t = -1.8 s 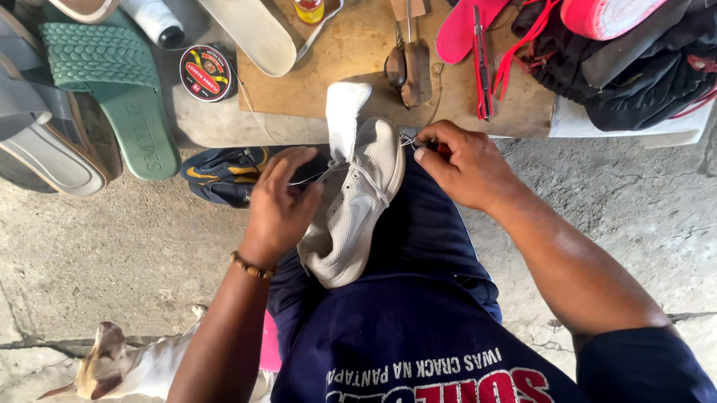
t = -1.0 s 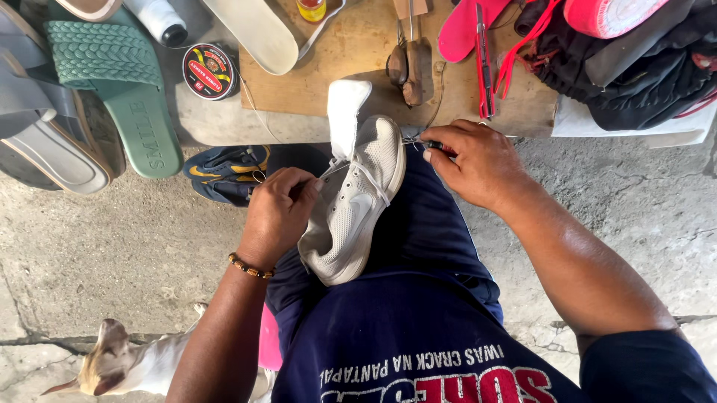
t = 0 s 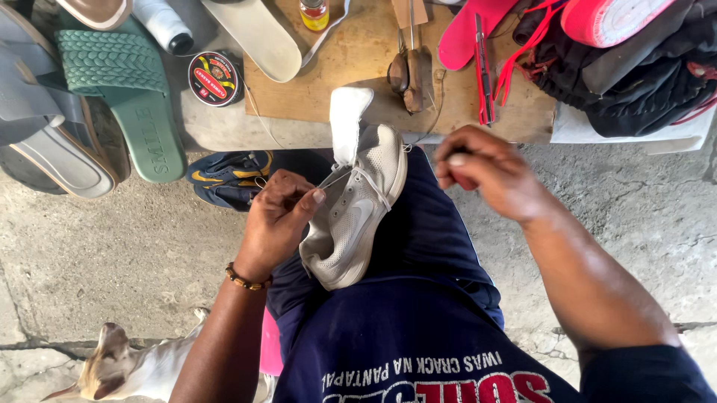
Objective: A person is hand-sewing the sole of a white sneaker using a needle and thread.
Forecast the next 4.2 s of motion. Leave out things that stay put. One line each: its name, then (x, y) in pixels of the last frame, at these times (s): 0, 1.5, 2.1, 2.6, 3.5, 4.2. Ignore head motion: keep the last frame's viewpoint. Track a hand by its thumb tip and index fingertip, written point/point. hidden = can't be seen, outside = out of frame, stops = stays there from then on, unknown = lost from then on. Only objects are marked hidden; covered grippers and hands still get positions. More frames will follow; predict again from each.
red-handled stitching awl: (462, 177) (450, 177) (421, 162) (438, 170) (431, 166) (419, 159)
white sewing thread: (412, 146) (428, 148) (408, 153) (421, 136) stops
left hand: (318, 188)/(315, 194) (349, 186)/(342, 174) (322, 208)/(303, 229) (394, 170)/(368, 172) (384, 191)/(382, 171) (386, 196)/(388, 178)
right hand: (442, 165)/(432, 159) (441, 149)/(435, 171) (394, 160)/(418, 163) (437, 174)/(424, 158) (427, 169)/(411, 151) (421, 167)/(414, 158)

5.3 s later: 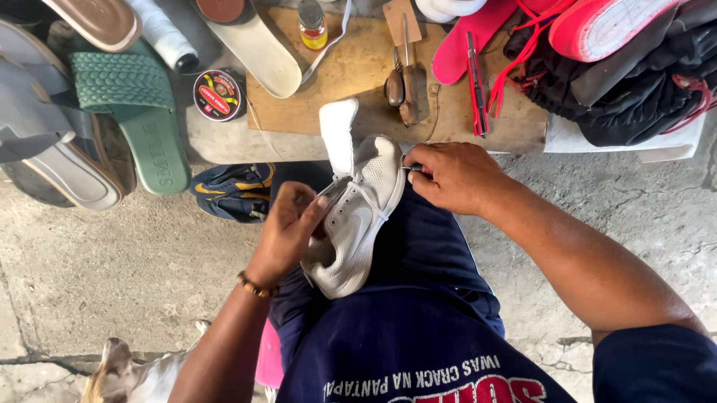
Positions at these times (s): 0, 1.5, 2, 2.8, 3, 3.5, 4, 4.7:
red-handled stitching awl: (416, 168) (435, 155) (465, 151) (420, 156) (426, 165) (428, 170) (415, 162) (416, 170)
white sewing thread: (334, 186) (412, 154) (418, 154) (405, 155) (404, 161) (406, 165) (404, 159) (409, 165)
left hand: (325, 201)/(325, 199) (370, 194)/(375, 177) (359, 196)/(369, 178) (314, 185)/(317, 160) (328, 187)/(330, 162) (329, 203)/(321, 182) (339, 204)/(331, 172) (343, 181)/(329, 175)
right hand: (411, 178)/(413, 168) (407, 175)/(445, 157) (454, 146)/(453, 153) (424, 159)/(419, 145) (421, 168)/(417, 155) (423, 176)/(419, 161) (408, 169)/(399, 143) (397, 182)/(408, 159)

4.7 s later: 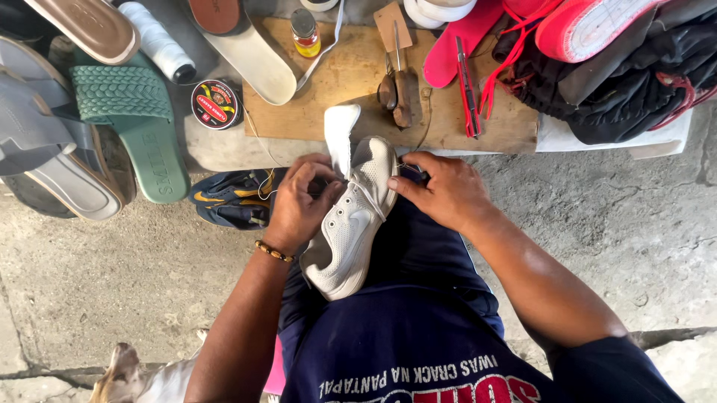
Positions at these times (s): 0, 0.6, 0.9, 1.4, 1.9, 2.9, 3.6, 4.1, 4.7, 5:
white sneaker: (350, 222) (350, 221) (349, 222) (349, 221) (348, 217) (349, 276) (348, 247) (320, 269) (334, 233) (331, 245)
red-handled stitching awl: (412, 171) (413, 173) (412, 174) (409, 173) (437, 179) hidden hidden hidden (401, 216) (384, 208)
white sewing thread: (404, 166) (401, 166) (400, 166) (395, 167) (399, 170) (271, 300) stops
left hand: (341, 184)/(327, 178) (323, 186)/(319, 201) (279, 192)/(285, 208) (311, 209)/(305, 225) (357, 224)/(363, 211) (366, 266)/(370, 245) (385, 285)/(387, 275) (357, 277)/(356, 271) (345, 235)/(346, 221) (345, 226)/(353, 213)
right hand: (394, 183)/(404, 161) (384, 180)/(405, 172) (383, 180)/(405, 175) (385, 177)/(412, 179) (416, 185)/(417, 170) (393, 214)/(368, 196) (425, 234)/(398, 201) (403, 242)/(369, 221) (377, 229)/(378, 197) (365, 217)/(370, 206)

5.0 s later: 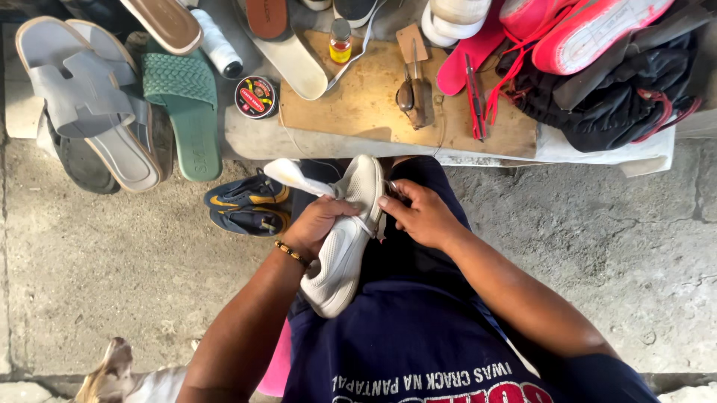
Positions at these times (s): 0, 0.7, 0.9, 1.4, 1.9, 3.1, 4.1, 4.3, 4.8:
white sneaker: (344, 233) (354, 216) (356, 215) (357, 218) (362, 218) (364, 227) (362, 229) (361, 219) (359, 217)
red-handled stitching awl: (397, 196) (412, 181) (411, 173) (412, 173) (419, 177) (415, 183) (408, 179) (406, 178) (417, 180)
white sewing thread: (298, 150) (397, 167) (435, 140) (435, 140) (435, 140) (435, 140) (435, 140) (435, 140) (328, 194)
left hand: (359, 214)/(366, 206) (377, 194)/(373, 180) (378, 191)/(375, 177) (378, 190)/(375, 179) (385, 192)/(386, 182) (387, 204)/(389, 193) (390, 207)/(390, 192) (385, 191)/(385, 183) (313, 210)/(315, 205)
right hand: (380, 202)/(384, 195) (410, 186)/(400, 170) (405, 176)/(395, 160) (411, 175)/(397, 162) (418, 180)/(403, 166) (422, 185)/(412, 179) (408, 189)/(401, 181) (410, 185)/(407, 174) (414, 186)/(412, 177)

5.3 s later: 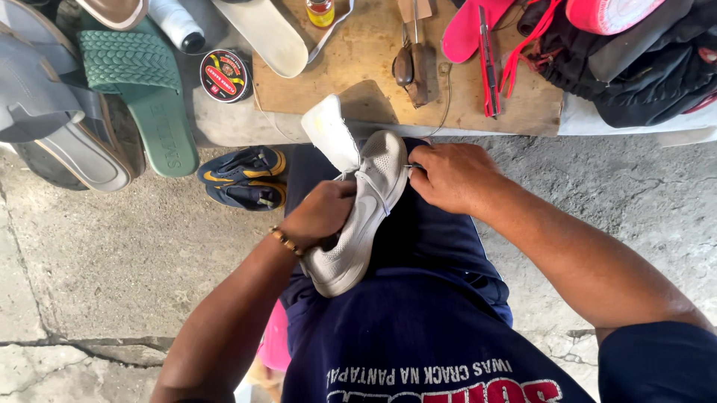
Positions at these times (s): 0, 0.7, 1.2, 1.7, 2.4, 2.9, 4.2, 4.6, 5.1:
red-handled stitching awl: (414, 167) (431, 152) (426, 163) (426, 159) (429, 159) (444, 162) (440, 183) (423, 173) (421, 180)
white sewing thread: (343, 176) (413, 152) (411, 146) (408, 153) (408, 155) (404, 148) (400, 174) (404, 161) (404, 157)
left hand: (363, 201)/(372, 197) (371, 183)/(377, 179) (363, 194)/(377, 174) (274, 183)/(281, 172) (275, 180)/(275, 193) (282, 187)/(276, 197) (317, 197)/(318, 201) (339, 200)/(347, 187) (340, 204)/(347, 188)
right hand: (410, 168)/(418, 165) (404, 164)/(440, 152) (396, 173)/(419, 162) (411, 166)/(417, 150) (430, 165)/(423, 155) (425, 163)/(423, 143) (427, 156)/(408, 149) (398, 177)/(407, 171) (397, 189)/(407, 173)

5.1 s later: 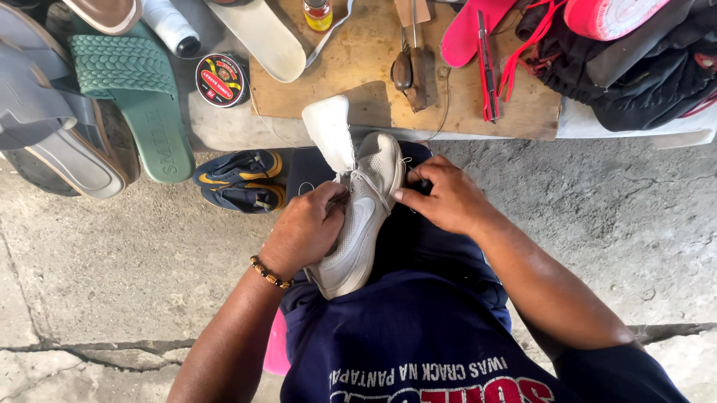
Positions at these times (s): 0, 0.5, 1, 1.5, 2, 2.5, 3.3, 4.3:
red-handled stitching awl: (421, 185) (438, 185) (417, 173) (448, 177) (425, 180) (426, 180) (411, 171) (415, 167)
white sewing thread: (406, 163) (407, 158) (404, 165) (415, 152) (422, 140) (422, 140) (422, 140) (301, 211)
left hand: (340, 210)/(347, 194) (341, 208)/(348, 193) (319, 206)/(302, 223) (359, 187)/(363, 199) (385, 194)/(385, 185) (386, 194)/(386, 182) (386, 197)/(387, 189) (293, 216)/(296, 200)
right hand: (398, 194)/(407, 177) (432, 150)/(428, 162) (386, 175)/(417, 179) (438, 170)/(432, 164) (418, 181)/(404, 163) (422, 179)/(406, 163) (413, 177)/(407, 168) (409, 176)/(407, 159)

